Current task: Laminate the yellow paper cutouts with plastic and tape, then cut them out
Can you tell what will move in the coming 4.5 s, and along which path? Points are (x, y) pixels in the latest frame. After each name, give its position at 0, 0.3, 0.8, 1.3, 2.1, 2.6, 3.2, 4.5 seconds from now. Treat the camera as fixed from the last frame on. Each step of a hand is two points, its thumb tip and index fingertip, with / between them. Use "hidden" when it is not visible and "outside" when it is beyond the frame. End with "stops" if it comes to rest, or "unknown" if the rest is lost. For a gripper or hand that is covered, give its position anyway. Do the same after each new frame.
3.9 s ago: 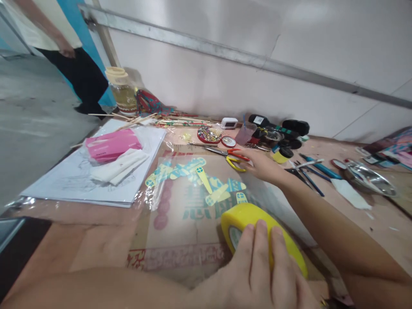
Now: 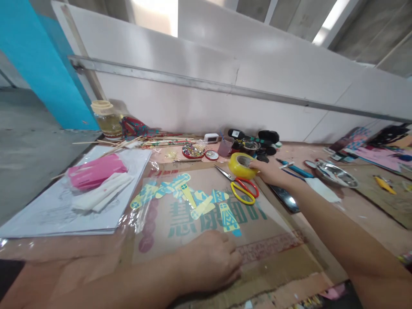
left hand: (239, 273)/(230, 266) (231, 260)/(226, 259) (179, 174)/(180, 173) (179, 179)/(183, 176) (183, 179)/(183, 175) (183, 175)/(182, 179) (180, 180)/(184, 182) (183, 181)/(176, 186)
right hand: (256, 172)/(247, 169) (238, 183)/(232, 178) (209, 190)/(204, 189) (209, 190)/(204, 190) (208, 192)/(203, 190) (206, 194)/(199, 190) (205, 197)/(195, 190) (186, 179)/(184, 181)

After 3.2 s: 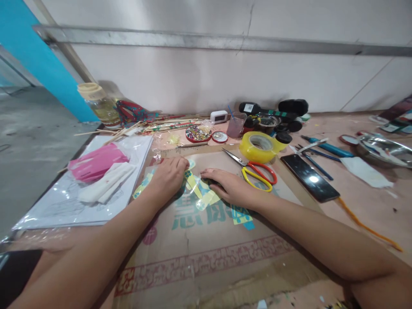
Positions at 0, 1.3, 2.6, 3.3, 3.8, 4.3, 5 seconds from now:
yellow paper strip with blue clover: (194, 185) (192, 182) (194, 187) (203, 198) (214, 221) (183, 185) (140, 134)
translucent plastic sheet: (212, 230) (212, 230) (212, 230) (209, 235) (212, 243) (214, 234) (214, 234)
left hand: (183, 168)/(188, 170) (185, 169)/(179, 175) (188, 176)/(186, 170) (192, 177)/(188, 173) (191, 177)/(189, 175) (161, 132)/(195, 174) (149, 127)/(154, 120)
right hand: (212, 187)/(200, 178) (190, 167)/(187, 169) (194, 175)/(193, 177) (213, 199)/(216, 204) (221, 215)/(237, 238) unknown

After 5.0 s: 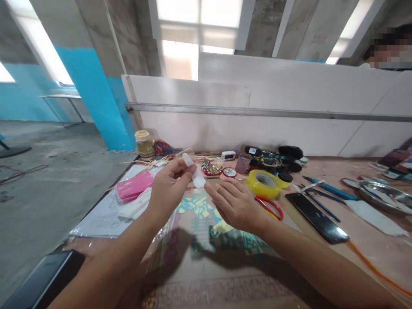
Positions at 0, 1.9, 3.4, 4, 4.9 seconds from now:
scissors with red and yellow handles: (263, 204) hidden (246, 177) (257, 179) (264, 227)
yellow paper strip with blue clover: (194, 171) (213, 173) (222, 191) (226, 187) (225, 171)
left hand: (195, 166)/(195, 162) (212, 182)/(207, 193) (231, 211)/(224, 246) (223, 197)/(219, 203) (224, 187)/(221, 202)

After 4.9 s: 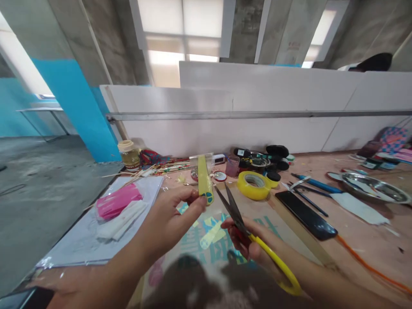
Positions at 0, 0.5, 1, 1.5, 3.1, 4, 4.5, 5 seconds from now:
yellow paper strip with blue clover: (204, 179) (214, 190) (216, 192) (214, 191) (214, 192) (213, 194) (219, 202) (219, 204)
left hand: (203, 195)/(202, 211) (215, 206)/(211, 221) (214, 209)/(210, 224) (216, 208)/(210, 224) (225, 210)/(221, 224) (228, 211)/(222, 226) (231, 218)/(227, 234) (230, 220)/(228, 237)
right hand: (250, 248)/(220, 228) (246, 247)/(227, 236) (238, 249)/(225, 238) (239, 249)/(227, 239) (244, 251)/(228, 238) (249, 250)/(227, 242) (247, 251)/(228, 242) unknown

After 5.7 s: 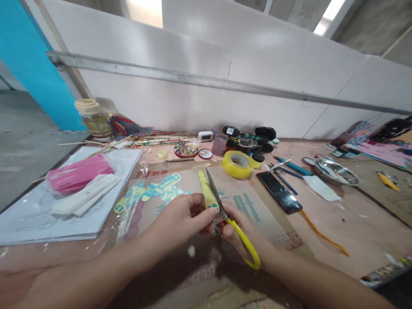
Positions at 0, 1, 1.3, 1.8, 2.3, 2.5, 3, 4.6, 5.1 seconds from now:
scissors with red and yellow handles: (226, 220) (227, 223) (227, 222) (227, 214) (213, 197) (209, 200) (204, 206) stops
yellow paper strip with blue clover: (207, 190) (195, 184) (199, 192) (190, 181) (169, 163) (163, 164) (161, 162) (142, 142) (147, 140)
left hand: (218, 210)/(211, 227) (208, 193)/(209, 201) (202, 185)/(207, 200) (199, 178)/(191, 183) (177, 164)/(171, 174) (169, 164)/(165, 176) (163, 166)/(159, 172) (142, 138)/(139, 159) (153, 156)/(152, 160)
right hand: (224, 229)/(205, 218) (223, 235)/(207, 218) (223, 230)/(207, 216) (219, 226)/(208, 210) (219, 207)/(211, 190) (214, 207)/(208, 201) (169, 160)/(172, 162) (194, 185)/(190, 174) (213, 209)/(199, 201)

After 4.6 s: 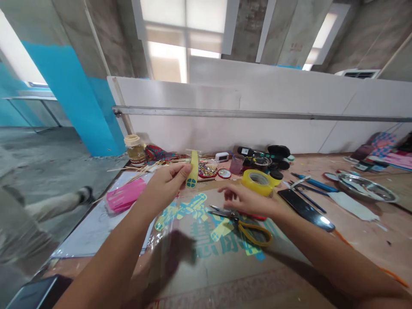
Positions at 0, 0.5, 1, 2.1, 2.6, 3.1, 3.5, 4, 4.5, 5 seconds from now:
scissors with red and yellow handles: (239, 221) (237, 220) (238, 219) (246, 173) (234, 185) (231, 205) (229, 205) (230, 208) stops
yellow paper strip with blue clover: (193, 170) (200, 169) (200, 174) (225, 194) (203, 179) (204, 183) (206, 182) (210, 185) stops
left hand: (195, 167)/(190, 182) (208, 180)/(201, 183) (210, 179)/(200, 186) (226, 194)/(220, 197) (203, 173)/(198, 182) (200, 176)/(197, 187) (203, 174)/(199, 186) (205, 179)/(203, 190) stops
right hand: (224, 203)/(218, 193) (244, 227)/(229, 219) (250, 226)/(233, 211) (224, 190)/(224, 173) (226, 194)/(217, 190) (211, 205)/(208, 202) stops

